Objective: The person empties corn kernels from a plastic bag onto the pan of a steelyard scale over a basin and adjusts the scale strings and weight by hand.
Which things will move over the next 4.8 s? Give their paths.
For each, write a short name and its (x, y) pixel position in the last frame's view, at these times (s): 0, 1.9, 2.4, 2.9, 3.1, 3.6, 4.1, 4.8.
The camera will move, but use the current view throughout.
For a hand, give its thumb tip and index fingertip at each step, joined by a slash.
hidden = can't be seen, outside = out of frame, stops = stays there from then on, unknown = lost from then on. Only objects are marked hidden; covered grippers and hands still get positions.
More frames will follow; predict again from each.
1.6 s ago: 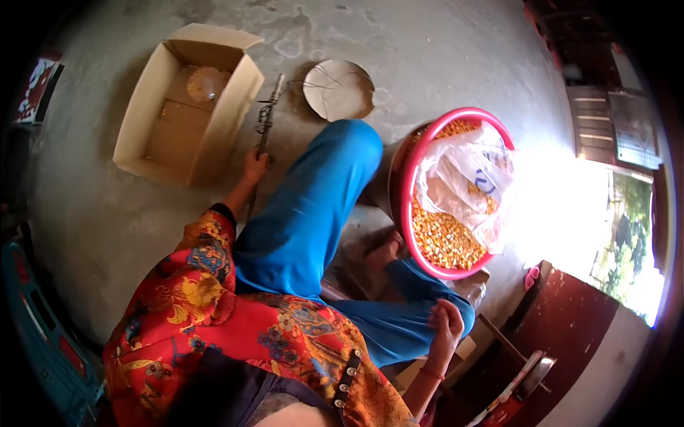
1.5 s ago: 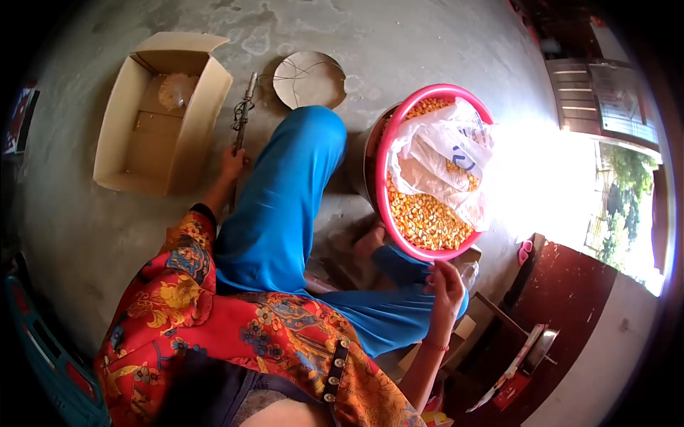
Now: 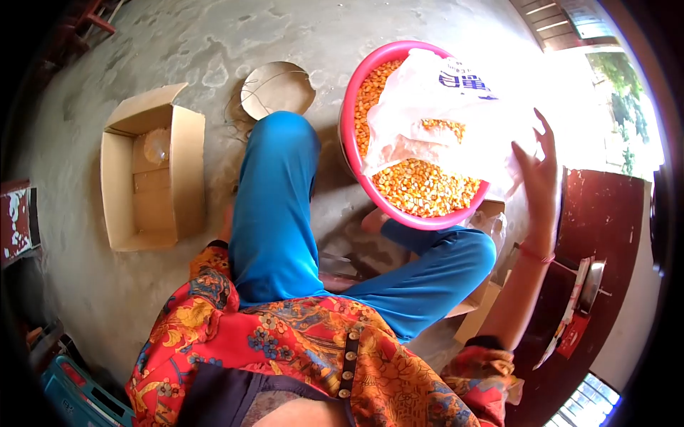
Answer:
steelyard scale with pan and weight: hidden hidden hidden outside outside (379, 11) (388, 19) outside
white plastic bag: (444, 115) hidden hidden (442, 88) (445, 64) (460, 103) (445, 73) (425, 86)

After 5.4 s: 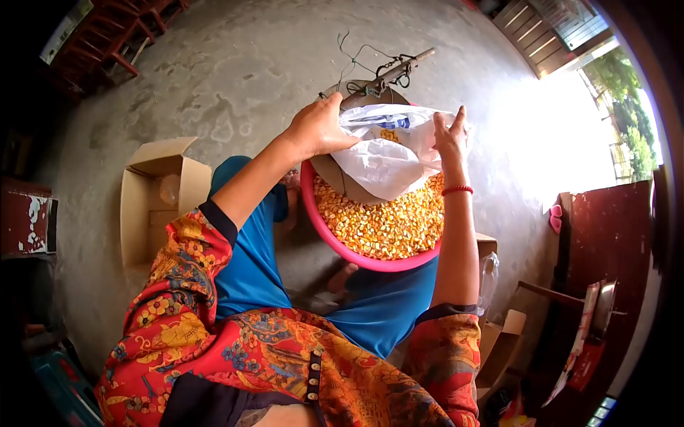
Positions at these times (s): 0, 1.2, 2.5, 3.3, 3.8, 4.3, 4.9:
steelyard scale with pan and weight: (358, 96) (393, 91) (366, 94) (366, 97) (366, 96) (355, 89) (356, 93)
white plastic bag: (390, 147) (404, 160) (403, 156) (407, 156) (405, 159) (408, 155) (402, 156)
left hand: (359, 137)/(338, 105) (390, 133)/(372, 107) (376, 112)/(350, 101) (374, 115)/(350, 105) (369, 116)/(350, 105) (356, 105)/(343, 98) (358, 110)/(342, 102)
right hand: (431, 115)/(456, 111) (431, 174)/(446, 129) (427, 198)/(431, 188) (531, 148)/(524, 146) (424, 142)/(417, 134) (456, 200)/(462, 191) (423, 190)/(432, 181)

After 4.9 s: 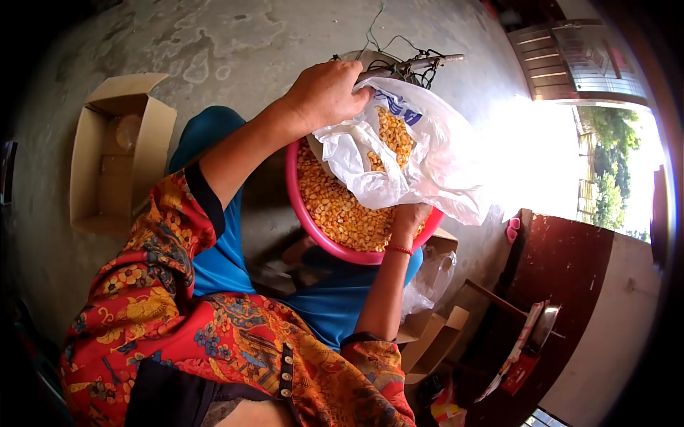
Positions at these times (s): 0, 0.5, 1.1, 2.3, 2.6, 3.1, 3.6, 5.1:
handful of corn kernels: hidden (484, 223) (404, 149) hidden hidden hidden hidden hidden
left hand: (369, 91)/(353, 78) (369, 92)/(354, 81) (368, 96)/(355, 81) (377, 100)/(358, 92) (376, 101)/(357, 93) (375, 97)/(357, 90) stops
right hand: (405, 181)/(414, 174) (504, 205)/(500, 203) (395, 142)/(398, 134) (417, 186)/(455, 159) (442, 183)/(457, 168) (404, 191)/(412, 185) (432, 176)/(428, 173) (494, 219)/(496, 211)

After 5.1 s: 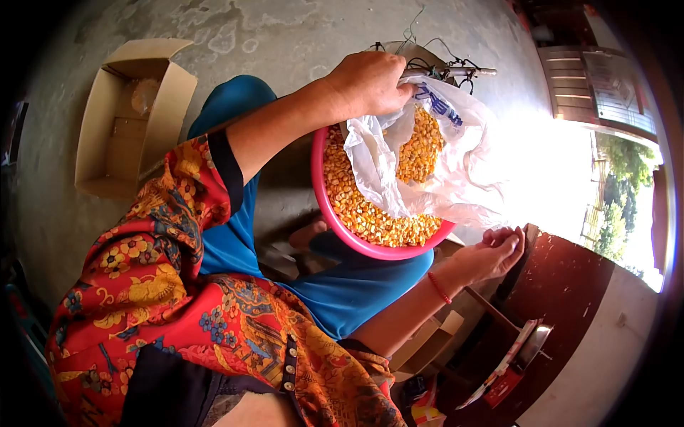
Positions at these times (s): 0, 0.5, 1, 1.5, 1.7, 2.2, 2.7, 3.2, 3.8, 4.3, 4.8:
handful of corn kernels: hidden hidden hidden (502, 227) (506, 201) hidden hidden hidden hidden hidden hidden
right hand: (514, 231)/(515, 223) (416, 194)/(422, 183) (437, 182)/(440, 173) (528, 218)/(524, 214) (543, 188)/(534, 185) (443, 136)/(443, 123) (377, 140)/(386, 134) (425, 138)/(428, 134) (432, 204)/(438, 199) (431, 185)/(429, 180) (516, 204)/(512, 196)

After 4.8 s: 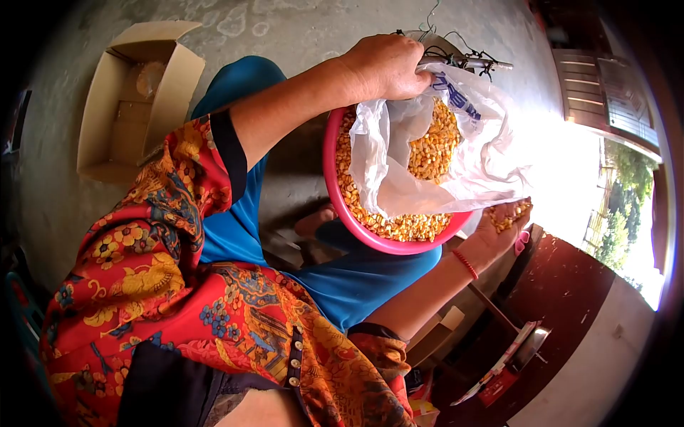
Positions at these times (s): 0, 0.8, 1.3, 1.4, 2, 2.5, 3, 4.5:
steelyard scale with pan and weight: (432, 60) (434, 63) (451, 76) (452, 74) (485, 27) outside hidden hidden
white plastic bag: (438, 143) (430, 146) (444, 156) (443, 152) (470, 167) (425, 149) (411, 116) (407, 129)
left hand: (427, 78)/(409, 62) (428, 78)/(410, 63) (444, 101)/(431, 75) (444, 93)/(431, 72) (474, 44)/(462, 38) unknown
right hand: (530, 206)/(526, 196) (459, 150)/(460, 136) (413, 233)/(442, 172) (427, 226)/(479, 179) (462, 169)/(516, 179) (418, 171)/(477, 171) (442, 122)/(439, 128) (420, 134)/(427, 118)

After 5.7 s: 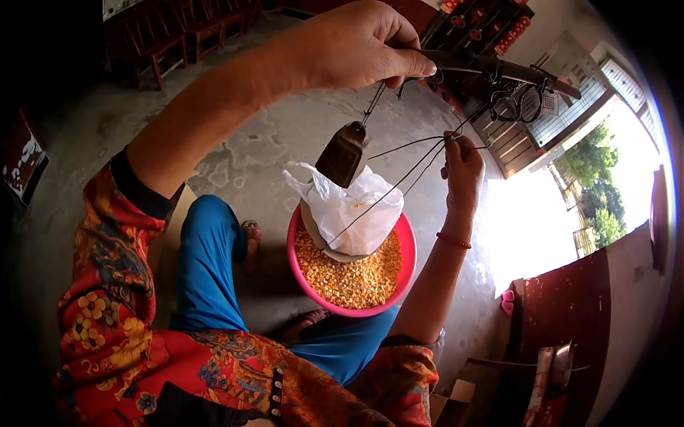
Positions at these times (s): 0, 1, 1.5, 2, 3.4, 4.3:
steelyard scale with pan and weight: (440, 60) (444, 62) (413, 57) (415, 56) (422, 45) outside
white plastic bag: (353, 209) (353, 209) (353, 209) (353, 209) (353, 209) (343, 219)
left hand: (434, 72)/(415, 82) (434, 74)/(408, 78) (396, 65)/(377, 65) (394, 64)/(372, 63) (397, 51)/(387, 44) (371, 13)/(365, 1)
right hand: (449, 140)/(446, 137) (487, 128)/(492, 119) (489, 96)/(505, 85) (570, 99)/(562, 79) outside outside

